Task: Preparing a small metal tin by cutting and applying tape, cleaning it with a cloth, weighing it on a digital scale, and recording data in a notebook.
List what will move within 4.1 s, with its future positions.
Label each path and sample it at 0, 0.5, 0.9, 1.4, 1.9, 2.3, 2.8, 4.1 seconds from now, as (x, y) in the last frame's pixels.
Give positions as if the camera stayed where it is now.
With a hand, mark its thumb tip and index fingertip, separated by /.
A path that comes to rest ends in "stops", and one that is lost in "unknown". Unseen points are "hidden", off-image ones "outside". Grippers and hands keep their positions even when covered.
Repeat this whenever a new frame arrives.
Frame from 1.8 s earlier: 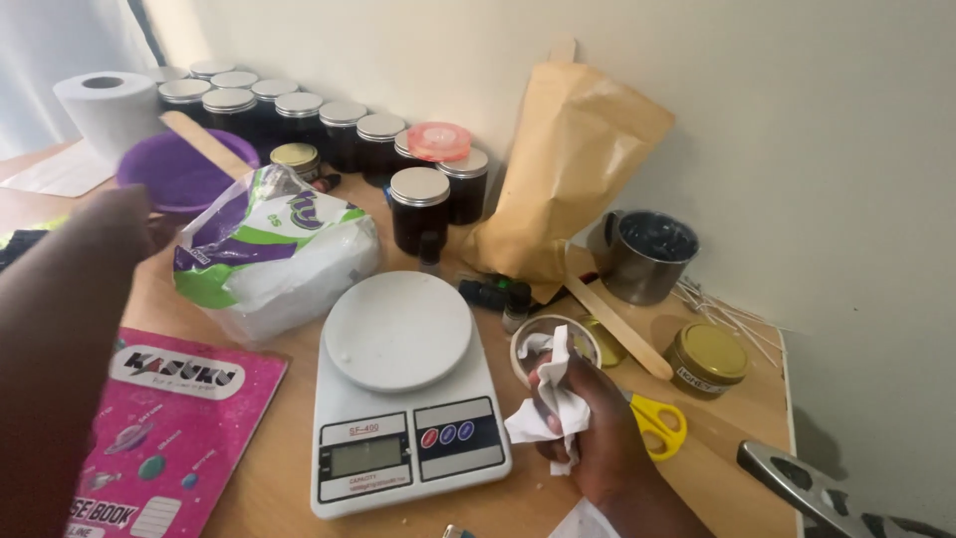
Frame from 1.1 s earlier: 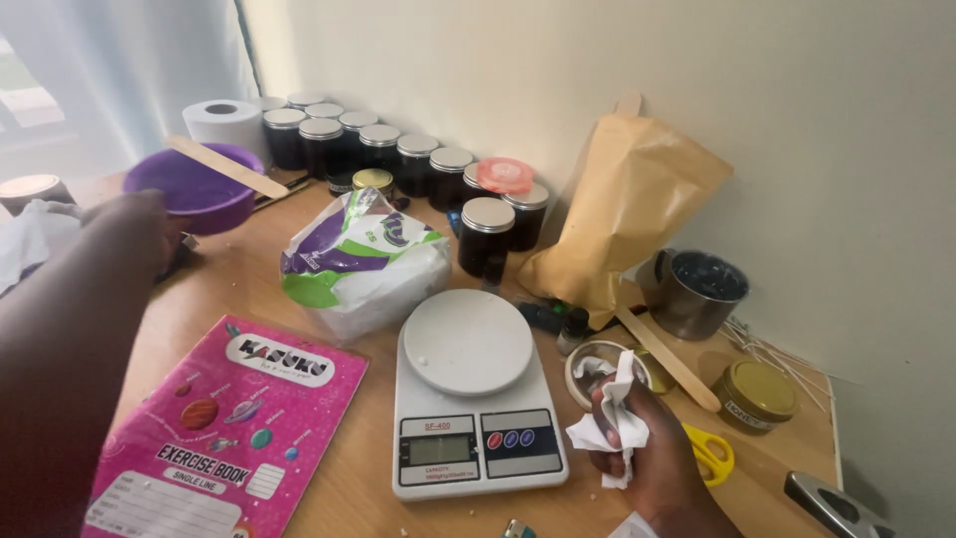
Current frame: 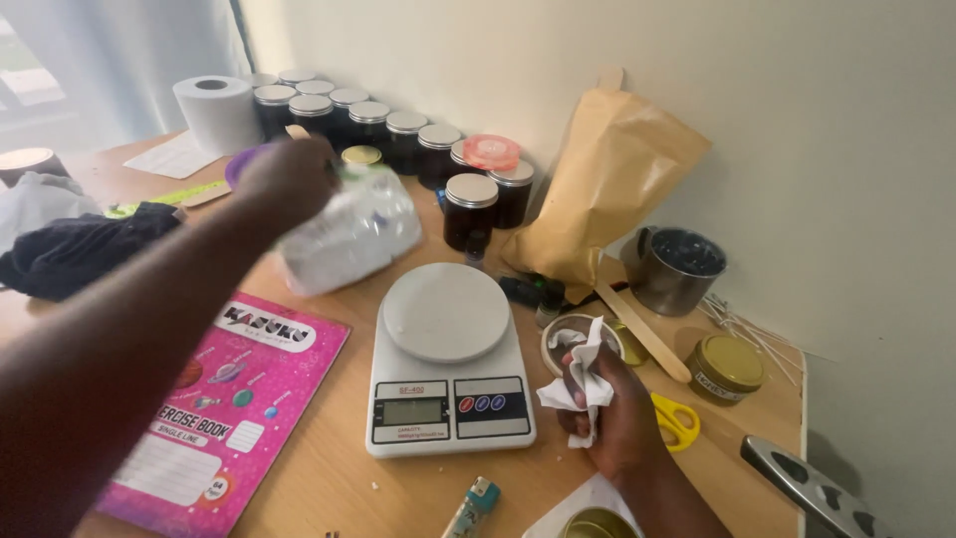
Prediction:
green and purple plastic tissue pack: (347, 227) (176, 69) (347, 202) (366, 254) (362, 262) stops
crumpled white tissue: (578, 384) (581, 388) (579, 379) (580, 396) (629, 410) (586, 346) (613, 379) (562, 383)
left hand: (327, 169)/(336, 166) (143, 58)/(138, 58) (317, 142)/(327, 152) (401, 228)/(380, 195) (453, 296)/(436, 288) (618, 378)/(577, 337) (605, 390)/(580, 381) (190, 431)/(154, 432)
right hand: (599, 341)/(566, 365) (595, 347)/(571, 362) (588, 350)/(565, 346) (571, 379)/(572, 381) (666, 342)/(621, 397) (620, 347)/(580, 329) (655, 344)/(606, 303) (597, 374)/(586, 328)

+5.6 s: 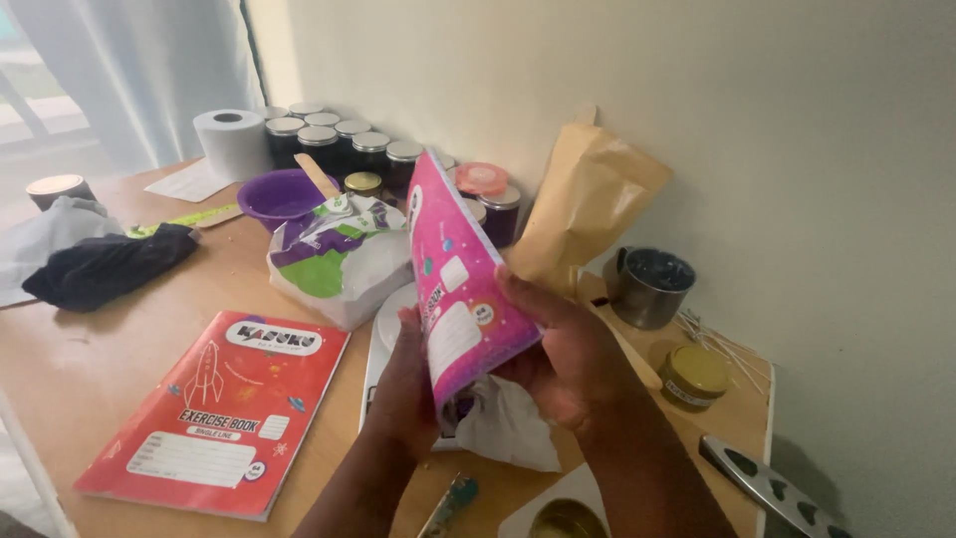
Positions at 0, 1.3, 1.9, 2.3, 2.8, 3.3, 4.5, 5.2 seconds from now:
crumpled white tissue: (505, 423) (505, 423) (505, 423) (530, 413) (490, 368) stops
pink exercise book: (460, 291) (436, 276) (236, 454) (212, 450) stops
black marker pen: hidden (596, 257) (569, 509) (563, 504) (584, 373) (599, 363) (604, 372) (639, 356)
left hand: (405, 314)/(442, 316) (378, 328)/(364, 270) (273, 389)/(250, 329) (495, 353)/(502, 354) (573, 399)/(560, 363) (554, 398)/(560, 363) (571, 388)/(527, 420) (547, 387)/(557, 387)
right hand: (502, 280)/(479, 283) (549, 340)/(543, 341) (564, 496)/(555, 482) outside/(537, 474) (574, 398)/(577, 343) (637, 363)/(579, 358) (629, 355)/(587, 371) (625, 372)/(632, 340)

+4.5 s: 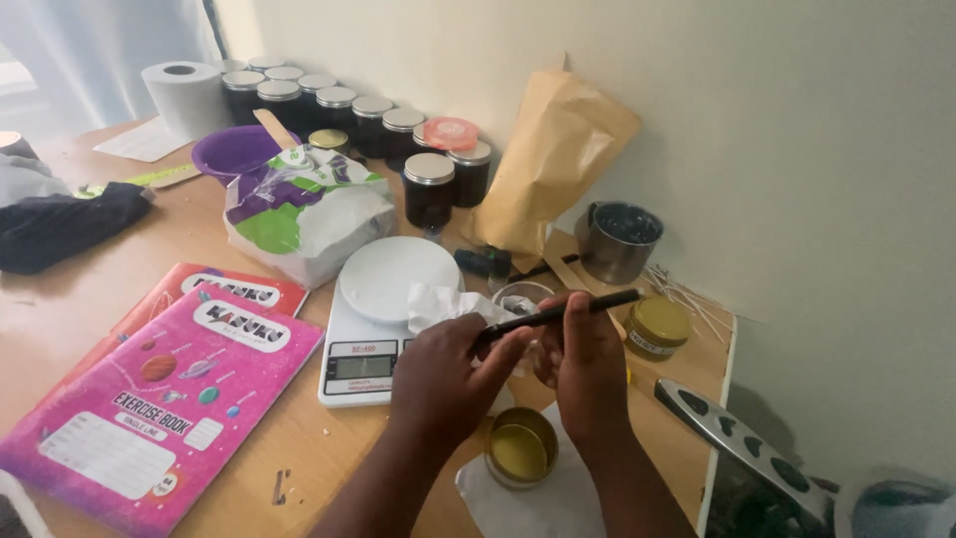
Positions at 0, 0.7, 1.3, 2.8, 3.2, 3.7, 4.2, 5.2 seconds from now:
crumpled white tissue: (447, 309) (447, 309) (447, 309) (515, 328) (479, 342) (418, 292) (499, 338) (449, 516)
black marker pen: (559, 314) (592, 296) (549, 306) (588, 352) (553, 379) (572, 339) (588, 385) (598, 369)
left hand: (525, 330)/(484, 365) (501, 330)/(513, 331) (496, 336)/(500, 341) (500, 332)/(461, 290) (418, 331)/(430, 308) (400, 291)/(394, 284) (516, 347)/(498, 299) (489, 475)/(541, 439)
right hand: (582, 296)/(543, 314) (576, 311)/(584, 280) (540, 328)/(547, 278) (532, 328)/(542, 303) (547, 337)/(541, 330) (564, 315)/(575, 299) (508, 348)/(500, 313) (546, 318)/(529, 336)

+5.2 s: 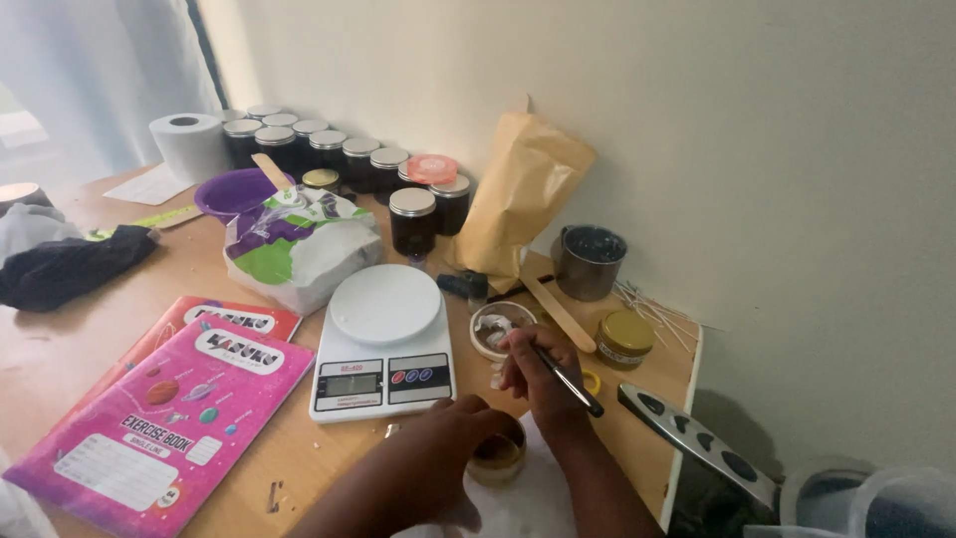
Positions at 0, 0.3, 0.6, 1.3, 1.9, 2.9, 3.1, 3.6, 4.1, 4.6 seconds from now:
crumpled white tissue: (445, 522) (445, 522) (445, 522) (445, 522) (399, 495) (505, 393) (473, 397) (386, 493) (381, 503) (399, 511)
black marker pen: (563, 378) (561, 378) (550, 369) (569, 346) (445, 498) (498, 423) (465, 434) (406, 488) (406, 498) (594, 411)
small gold metal tin: (496, 451) (497, 409) (495, 381) (482, 373) (385, 306) (365, 303) (374, 310) (379, 312) (361, 302) (412, 314)
left hand: (465, 479)/(513, 444) (493, 447)/(486, 389) (514, 410)/(488, 355) (475, 394)/(480, 351) (387, 314)/(369, 300) (358, 312)/(352, 304) (370, 316)/(358, 306) (377, 317)/(360, 311) (358, 309)/(341, 304) (420, 337)/(395, 314)
right hand: (515, 334)/(501, 351) (513, 334)/(503, 347) (520, 332)/(513, 346) (520, 316)/(500, 327) (406, 494)/(421, 472) (506, 390)/(494, 381) (477, 406)/(465, 394) (407, 486)/(394, 481) (385, 529)/(371, 529) (504, 383)/(470, 369)

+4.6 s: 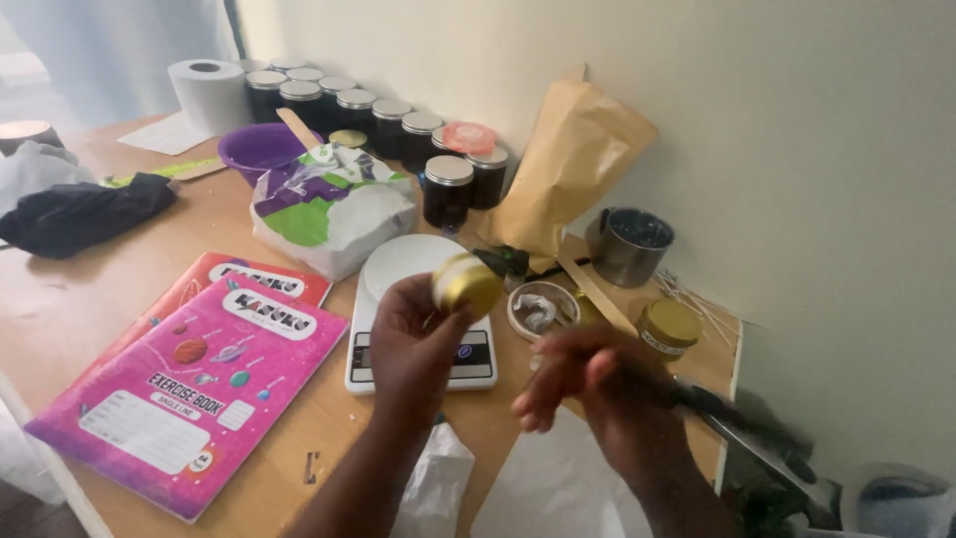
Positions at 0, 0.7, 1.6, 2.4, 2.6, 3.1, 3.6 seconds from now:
black marker pen: (702, 403) (642, 354) (627, 368) (651, 319) (646, 317) (644, 326) (620, 346)
small gold metal tin: (466, 287) (532, 355) (525, 329) (526, 348) (525, 348) (528, 348) (516, 346)
left hand: (473, 312)/(445, 286) (532, 378)/(535, 332) (522, 351)/(501, 326) (527, 373)/(532, 324) (526, 371)/(526, 323) (526, 372)/(524, 325) (533, 365)/(521, 331)
right hand: (600, 366)/(549, 348) (585, 327)/(568, 347) (599, 303)/(589, 303) (605, 301)/(572, 317) (605, 302)/(571, 321) (581, 303)/(566, 323) (540, 325)/(546, 342)

